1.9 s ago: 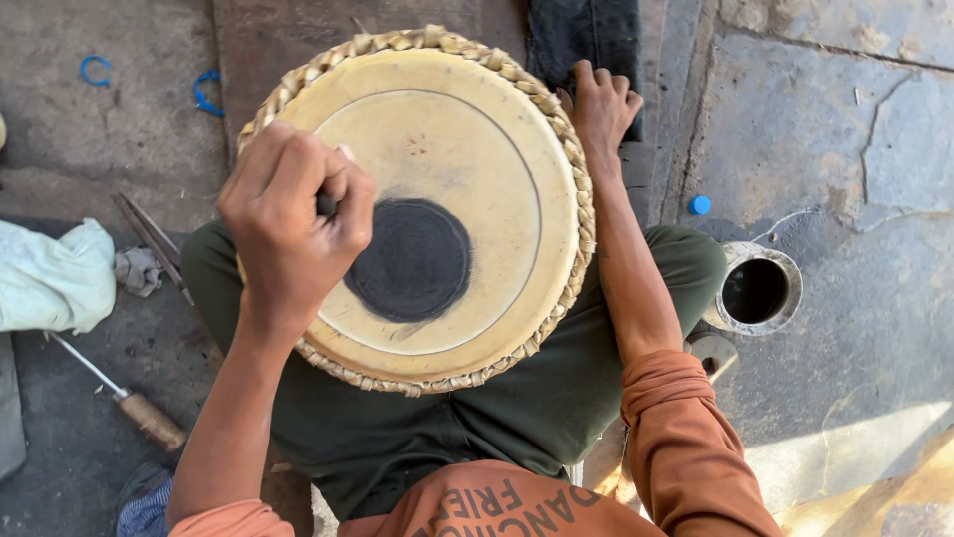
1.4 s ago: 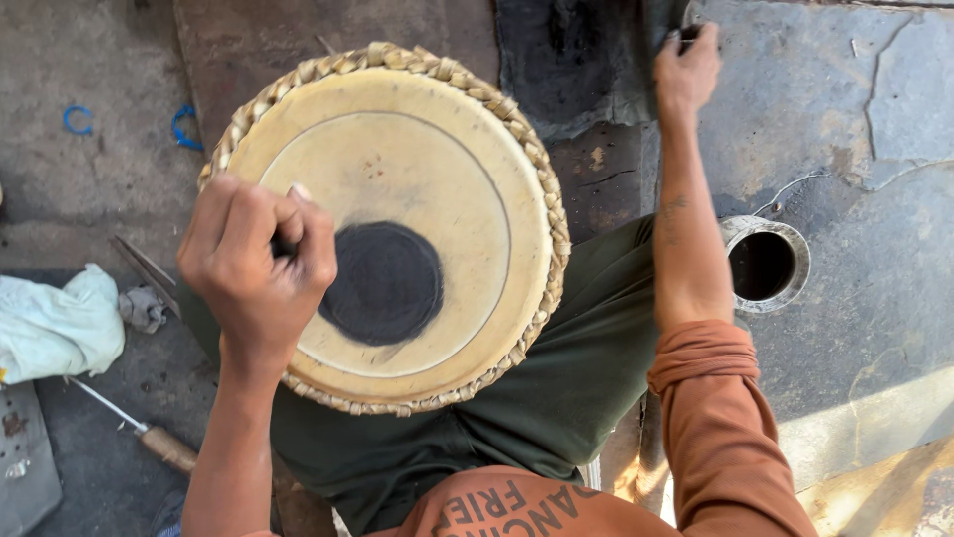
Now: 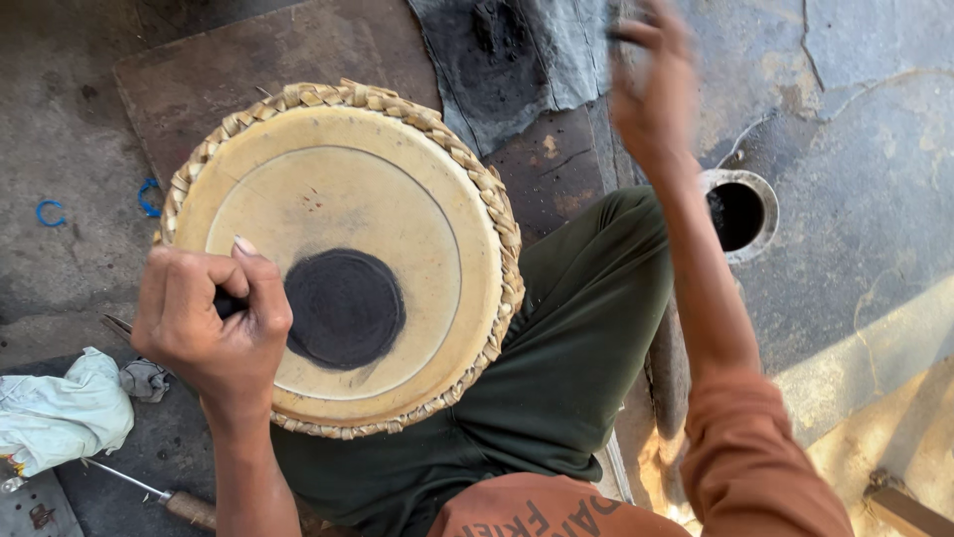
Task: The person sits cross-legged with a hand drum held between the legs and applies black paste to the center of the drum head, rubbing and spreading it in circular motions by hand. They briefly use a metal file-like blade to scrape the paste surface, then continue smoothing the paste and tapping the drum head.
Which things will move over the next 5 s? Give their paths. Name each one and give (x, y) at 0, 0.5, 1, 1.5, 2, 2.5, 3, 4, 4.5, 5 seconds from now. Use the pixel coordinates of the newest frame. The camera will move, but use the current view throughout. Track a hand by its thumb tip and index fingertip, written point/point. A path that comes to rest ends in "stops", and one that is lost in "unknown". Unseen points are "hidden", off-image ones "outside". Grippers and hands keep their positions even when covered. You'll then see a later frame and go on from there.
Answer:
smooth black polishing stone: (230, 303) (236, 327) (236, 322) (240, 324) (239, 324) (238, 328) (244, 314) (241, 318) (256, 307) (248, 300)
left hand: (239, 248)/(237, 300) (241, 266)/(237, 314) (242, 262)/(239, 309) (247, 265)/(244, 312) (246, 262)/(244, 309) (244, 268)/(241, 315) (252, 257)/(248, 304) (248, 262)/(246, 311) (264, 256)/(257, 300) (258, 248)/(252, 295)
right hand: (623, 62)/(646, 16) (516, 19)/outside (518, 30)/(511, 23) (515, 18)/outside (534, 37)/(512, 16) (507, 28)/(496, 9) (536, 41)/(523, 10) (516, 38)/outside (507, 51)/(490, 38) (526, 36)/outside

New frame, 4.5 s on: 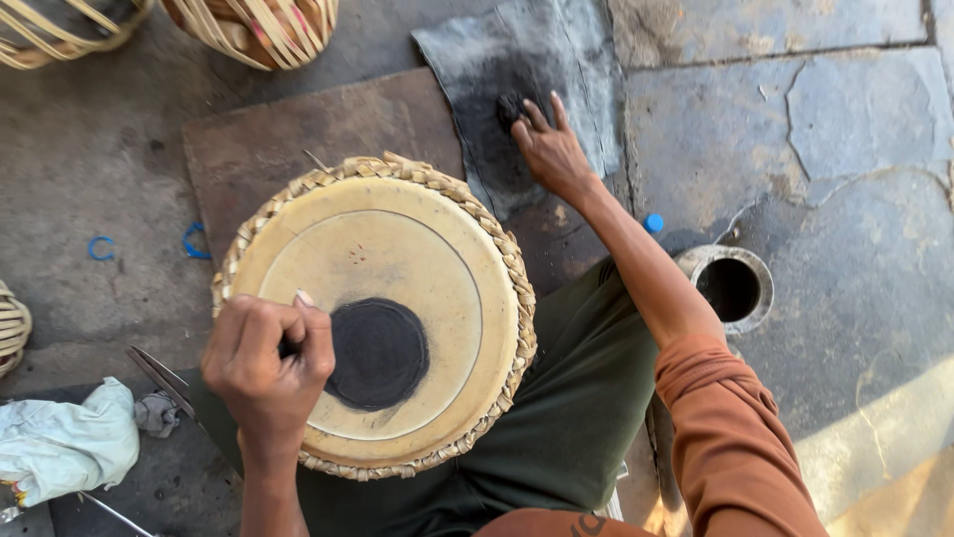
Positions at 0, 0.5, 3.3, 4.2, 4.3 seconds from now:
paste-stained grey cloth: (522, 98) (522, 98) (522, 98) (532, 136) (533, 140)
right hand: (526, 131)/(512, 120) (543, 120)/(535, 84) (537, 112)/(513, 72) unknown

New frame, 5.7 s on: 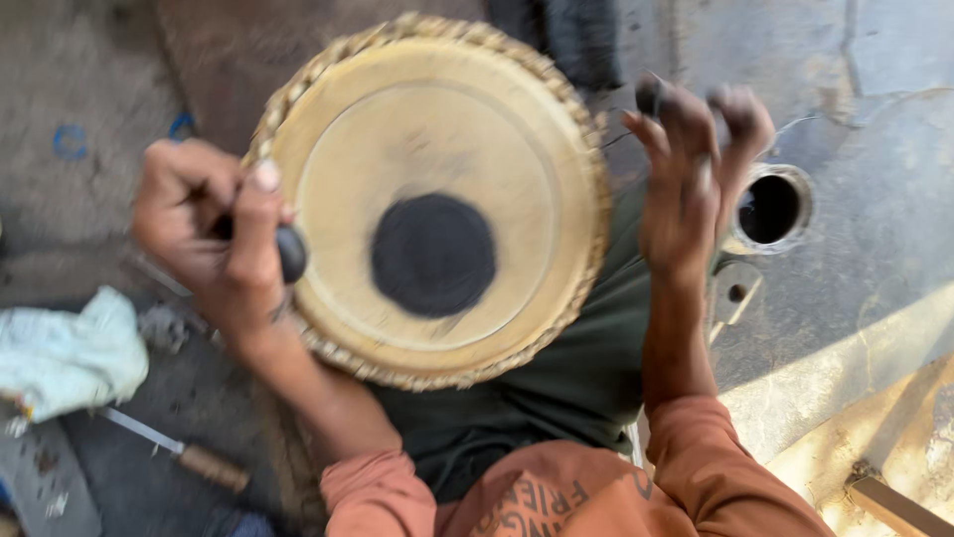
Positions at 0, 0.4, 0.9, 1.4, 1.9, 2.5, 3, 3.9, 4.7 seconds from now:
smooth black polishing stone: (276, 251) (298, 245) (313, 243) (309, 241) (305, 246) (306, 243) (306, 249) (303, 245) (416, 343)
left hand: (268, 176)/(240, 214) (284, 168)/(261, 207) (307, 170)/(287, 208) (301, 172)/(277, 209) (290, 171)/(269, 210) (290, 169)/(270, 204) (284, 172)/(266, 207) (270, 186)/(250, 217) (538, 408)/(535, 408)
right hand: (692, 160)/(691, 93) (460, 364)/(437, 288) (484, 362)/(488, 317) (540, 264)/(524, 221) (533, 274)/(524, 273) (484, 283)/(444, 252) (526, 286)/(503, 244) (547, 261)/(515, 233) (540, 223)/(533, 167)

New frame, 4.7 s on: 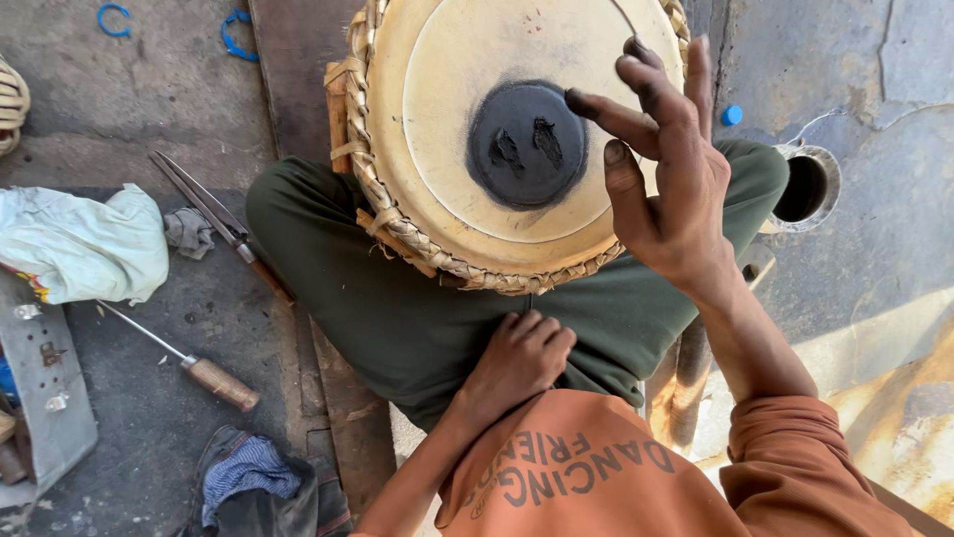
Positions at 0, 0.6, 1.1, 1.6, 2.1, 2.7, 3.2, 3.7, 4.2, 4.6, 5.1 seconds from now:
hand drum with braided rim: (519, 116) (519, 116) (535, 124) (531, 134) (528, 130) (534, 134) (525, 132) (530, 131) (530, 131) (528, 135) (517, 138)
smooth black polishing stone: (471, 255) (520, 324) stops
left hand: (559, 355)/(557, 353) (482, 338)/(469, 331) (450, 41)/outside (448, 47)/outside (448, 49)/outside (453, 27)/outside (455, 29)/outside (456, 28)/outside (455, 34)/outside (460, 38)/outside (445, 48)/outside
right hand: (619, 142)/(630, 76) (573, 209)/(545, 181) (571, 211)/(550, 155) (596, 199)/(578, 165) (605, 223)/(587, 203) (559, 221)/(546, 205) (552, 232)/(536, 211) (550, 219)/(521, 198) (564, 221)/(540, 213) (580, 202)/(544, 166) (554, 220)/(520, 185)

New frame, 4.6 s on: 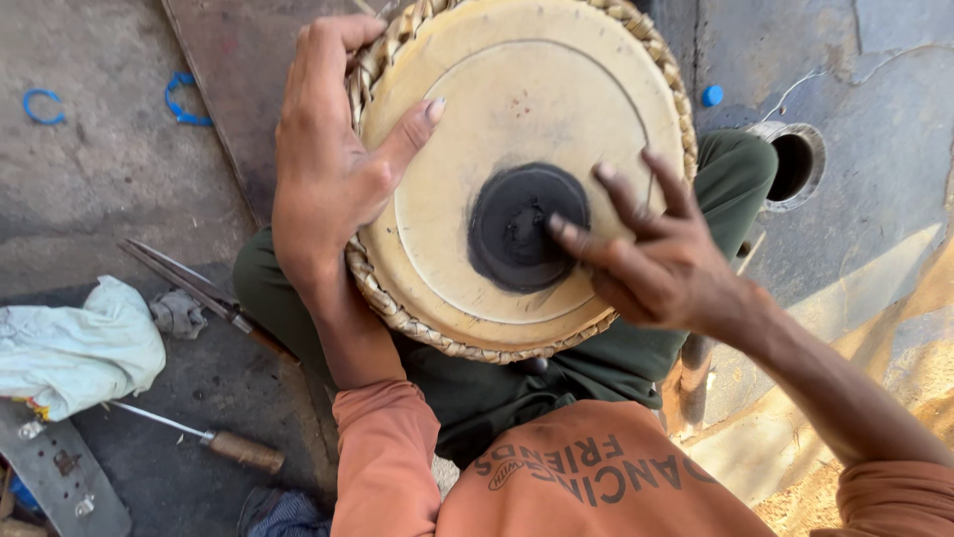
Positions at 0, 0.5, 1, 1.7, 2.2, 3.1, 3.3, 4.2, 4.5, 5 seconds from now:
hand drum with braided rim: (517, 176) (508, 176) (525, 175) (524, 175) (520, 176) (522, 173) (524, 177) (527, 176) (529, 179) (541, 174)
left hand: (437, 105)/(375, 41) (422, 112)/(368, 36) (438, 102)/(384, 43) (437, 102)/(373, 29) (438, 103)/(385, 46) (432, 108)/(383, 41) (440, 113)/(388, 46) (443, 110)/(387, 44) (443, 115)/(386, 48) (365, 119)/(316, 101)
right hand: (582, 242)/(542, 215) (557, 263)/(520, 238) (578, 270)/(538, 243) (574, 257)/(534, 235) (572, 259)/(542, 230) (549, 257)/(539, 240) (578, 248)/(556, 213) (548, 282)/(534, 272) (585, 230)/(574, 193) (644, 202)/(646, 170)

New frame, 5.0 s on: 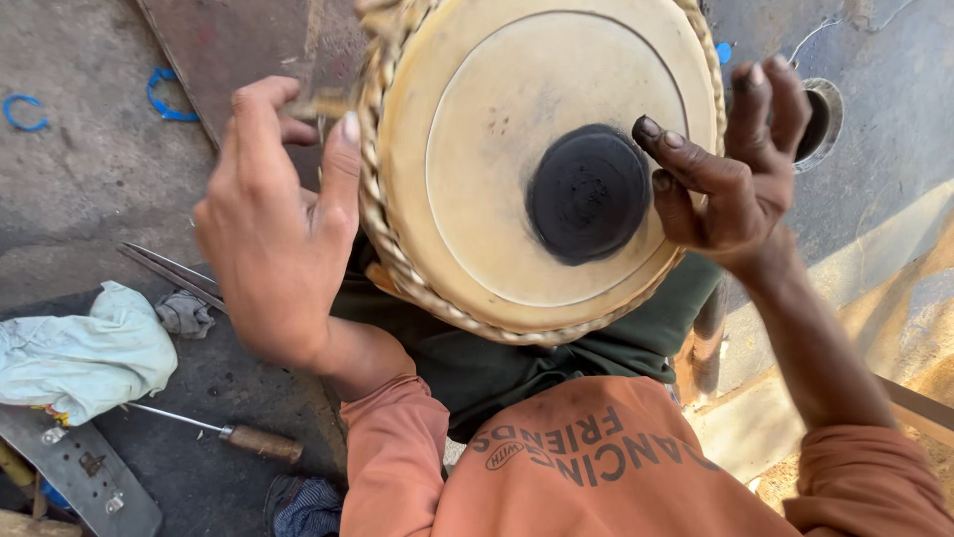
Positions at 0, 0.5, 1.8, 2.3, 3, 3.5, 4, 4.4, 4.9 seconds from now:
left hand: (354, 105)/(301, 89) (462, 101)/(375, 16) (446, 103)/(381, 13) (449, 99)/(384, 11) (429, 102)/(377, 14) (425, 85)/outside (413, 88)/(373, 5) (407, 91)/(374, 7) (422, 99)/(381, 16)
right hand: (651, 175)/(653, 141) (613, 256)/(591, 248) (621, 237)/(606, 218) (627, 202)/(615, 175) (611, 237)/(592, 212) (602, 225)/(585, 203) (607, 233)/(591, 217) (598, 220)/(573, 201) (597, 208)/(571, 191)

